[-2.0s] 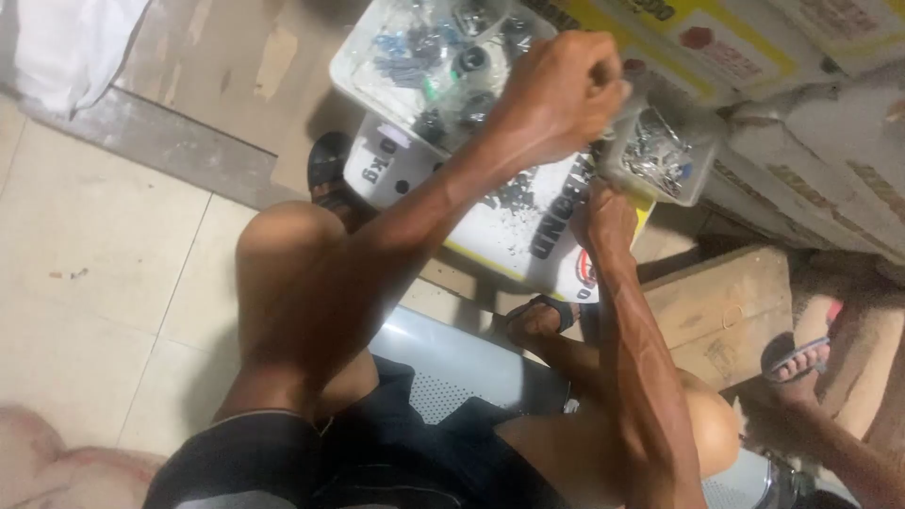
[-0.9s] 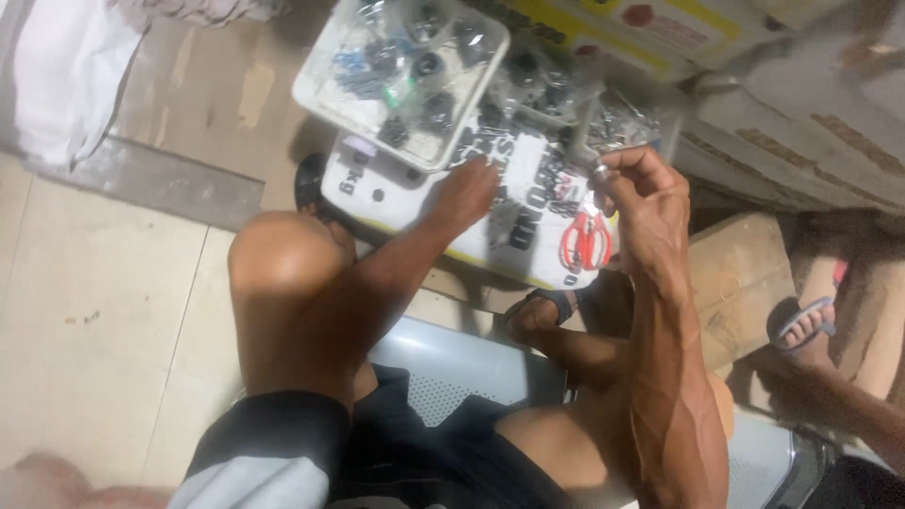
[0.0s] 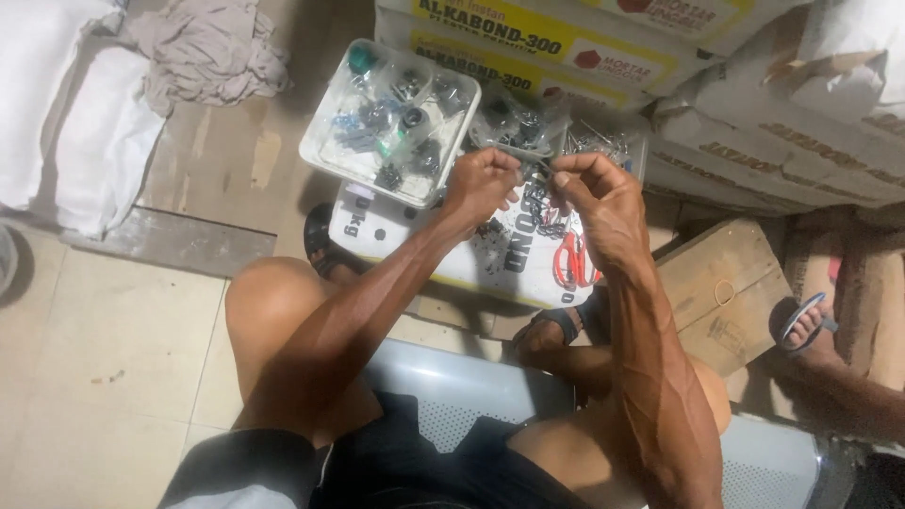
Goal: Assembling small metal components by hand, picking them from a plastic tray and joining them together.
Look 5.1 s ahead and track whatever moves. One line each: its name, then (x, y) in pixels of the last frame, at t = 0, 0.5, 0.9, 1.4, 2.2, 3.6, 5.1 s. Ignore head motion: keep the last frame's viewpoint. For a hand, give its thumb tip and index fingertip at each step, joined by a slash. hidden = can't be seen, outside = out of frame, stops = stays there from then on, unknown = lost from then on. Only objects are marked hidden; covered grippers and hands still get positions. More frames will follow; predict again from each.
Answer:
small black and metal component: hidden hidden hidden hidden hidden (576, 183) (538, 148)
left hand: (512, 176)/(515, 168) (518, 164)/(519, 156) (538, 170)/(542, 163) (528, 180)/(525, 186) (531, 368)/(498, 335) (492, 223)/(491, 223) (526, 157)/(536, 150)
right hand: (556, 180)/(554, 166) (549, 177)/(545, 165) (554, 175)/(551, 165) (547, 222)/(550, 205) (486, 178)/(474, 151) (571, 195)/(574, 176) (539, 157)/(542, 130)

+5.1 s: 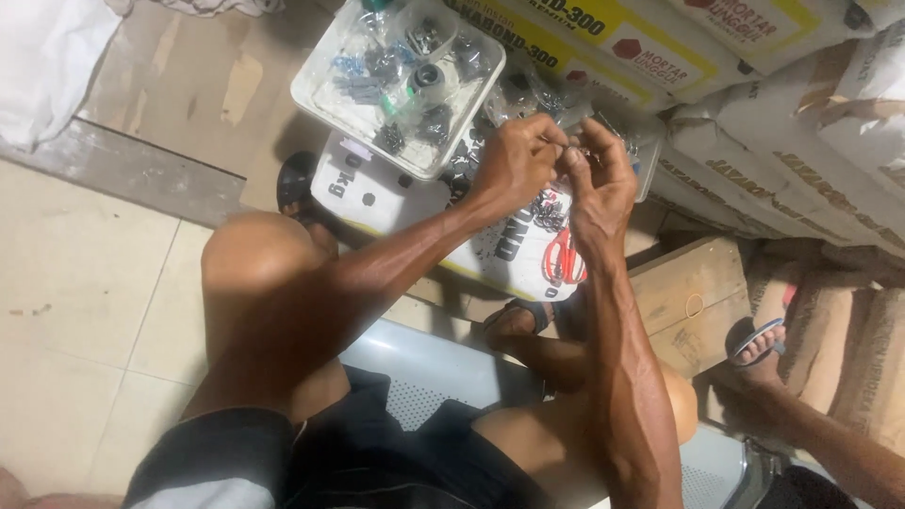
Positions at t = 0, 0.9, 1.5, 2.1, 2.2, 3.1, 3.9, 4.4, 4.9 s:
small black and metal component: hidden hidden (547, 150) (575, 152) (580, 152) (557, 144) (530, 129) hidden hidden
left hand: (558, 148)/(570, 142) (528, 101)/(511, 111) (481, 205)/(478, 202) (513, 176)/(517, 179) (529, 164)/(536, 159) (521, 146)/(521, 137) (518, 136)/(525, 133) (509, 154)/(512, 123) (510, 180)/(505, 175)
right hand: (574, 152)/(582, 122) (482, 170)/(487, 169) (537, 159)/(543, 151) (567, 155)/(561, 152) (569, 156)/(564, 152) (559, 150)/(552, 148) (537, 139)/(530, 119) (507, 173)/(505, 186) (560, 193)/(556, 194)

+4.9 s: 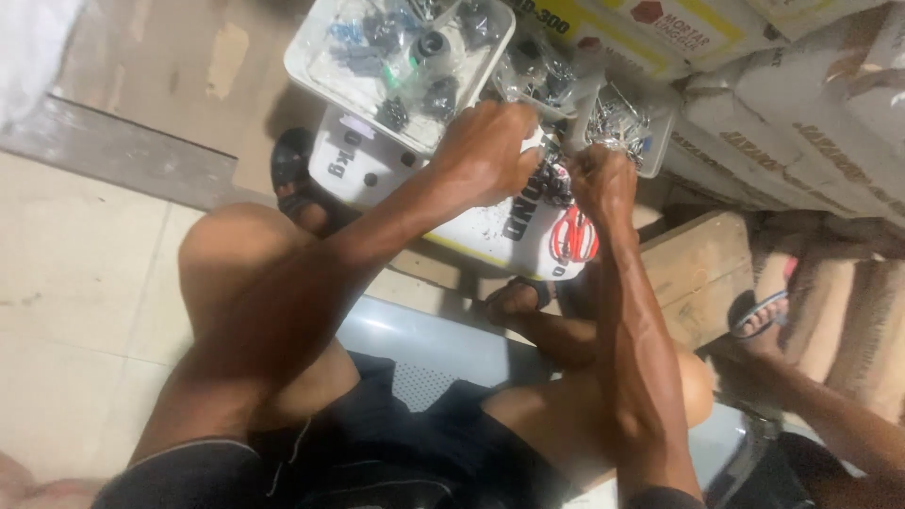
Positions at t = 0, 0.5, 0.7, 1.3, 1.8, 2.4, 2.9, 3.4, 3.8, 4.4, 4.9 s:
small black and metal component: hidden hidden hidden (586, 125) (568, 136) (552, 136) hidden hidden hidden hidden hidden
small black and metal component: hidden hidden hidden hidden hidden hidden hidden hidden (580, 128) (611, 114) (582, 121)
left hand: (530, 160)/(524, 154) (553, 164)/(538, 158) (549, 175)/(537, 169) (560, 114)/(576, 115) (542, 126)/(556, 131) (541, 103)/(543, 123) (534, 95)/(536, 92) (530, 107)/(543, 105) (536, 147)/(539, 133) (579, 124)/(579, 138) (568, 138)/(570, 146)
right hand: (573, 169)/(569, 170) (532, 173)/(542, 162) (546, 174)/(544, 162) (591, 125)/(593, 122) (574, 143)/(570, 137) (549, 140)/(558, 134) (535, 167)/(530, 174) (529, 148)/(526, 145) (585, 134)/(584, 124) (625, 109)/(612, 104) (595, 110)/(587, 112)

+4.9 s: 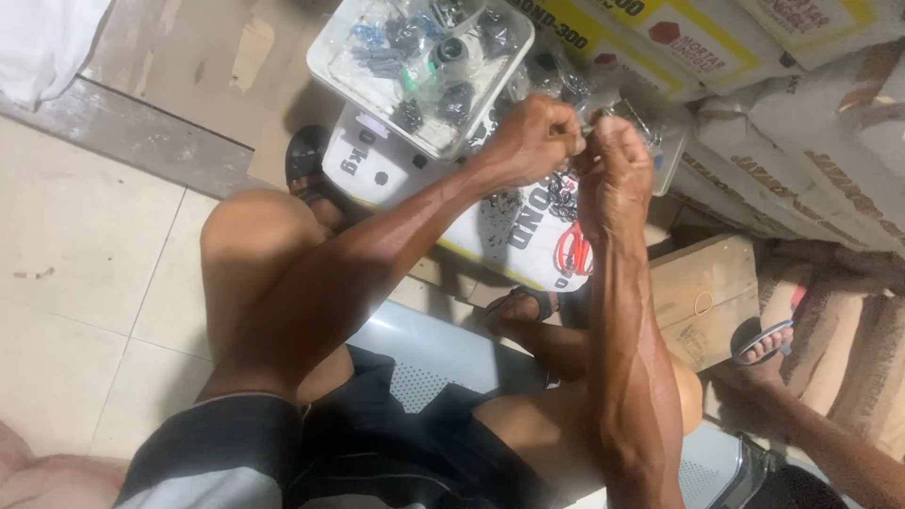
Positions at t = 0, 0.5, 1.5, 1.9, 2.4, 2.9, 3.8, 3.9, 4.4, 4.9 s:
small black and metal component: (590, 129) (568, 133) (585, 149) (586, 187) (574, 162) (587, 172) hidden hidden hidden hidden
left hand: (575, 145)/(576, 153) (531, 139)/(536, 161) (578, 143)/(582, 153) (548, 118)/(557, 110) (565, 140)/(568, 155) (572, 140)/(569, 140) (517, 172)/(518, 167) (508, 170)/(506, 168) (555, 139)/(555, 141) (566, 128)/(571, 125)
right hand: (603, 119)/(595, 120) (581, 134)/(586, 146) (583, 156)/(597, 147) (590, 189)/(597, 184) (578, 169)/(582, 166) (594, 181)/(593, 173) (556, 156)/(558, 146) (539, 163)/(536, 158) (553, 165)/(559, 164) (552, 141)/(548, 136)

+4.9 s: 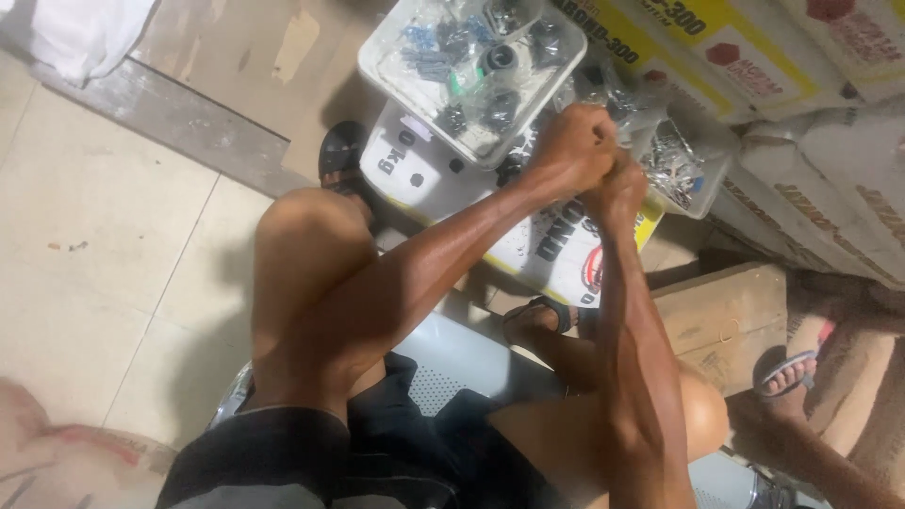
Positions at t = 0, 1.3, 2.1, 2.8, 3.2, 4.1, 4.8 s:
small black and metal component: hidden hidden hidden hidden hidden (656, 166) (632, 169)
left hand: (611, 145)/(615, 142) (631, 174)/(636, 190) (571, 173)/(572, 160) (615, 189)/(598, 185) (607, 175)/(602, 172) (613, 179)/(620, 177) (599, 187)/(607, 191)
right hand: (592, 156)/(589, 151) (676, 160)/(671, 167) (618, 171)/(613, 175) (602, 177)/(593, 174) (606, 171)/(598, 167) (672, 174)/(670, 158) (631, 166)/(633, 166)

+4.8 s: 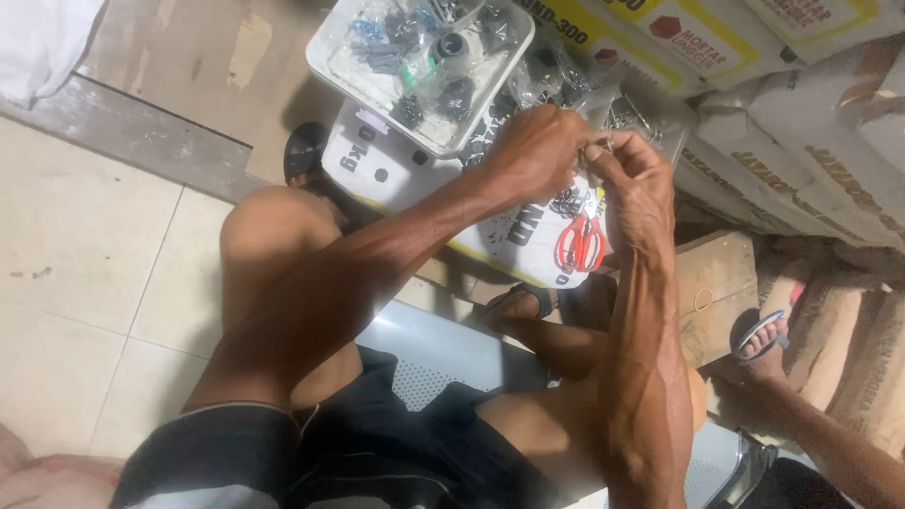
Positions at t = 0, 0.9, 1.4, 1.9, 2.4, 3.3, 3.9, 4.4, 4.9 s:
small black and metal component: (591, 146) (610, 158) hidden hidden hidden hidden hidden hidden hidden
small black and metal component: hidden hidden hidden hidden (627, 145) (583, 126) (578, 154) hidden hidden
left hand: (562, 167)/(570, 170) (546, 164)/(546, 157) (537, 195)/(533, 200) (572, 154)/(557, 150) (593, 155)/(590, 176) (585, 128)/(576, 120) (553, 133)/(547, 106) (515, 177)/(512, 173) (598, 163)/(590, 157)
right hand: (587, 142)/(591, 142) (615, 154)/(614, 160) (549, 157)/(543, 152) (571, 159)/(566, 150) (640, 149)/(633, 131) (596, 134)/(590, 127) (583, 156)/(581, 150) (539, 179)/(529, 166) (555, 194)/(566, 181)

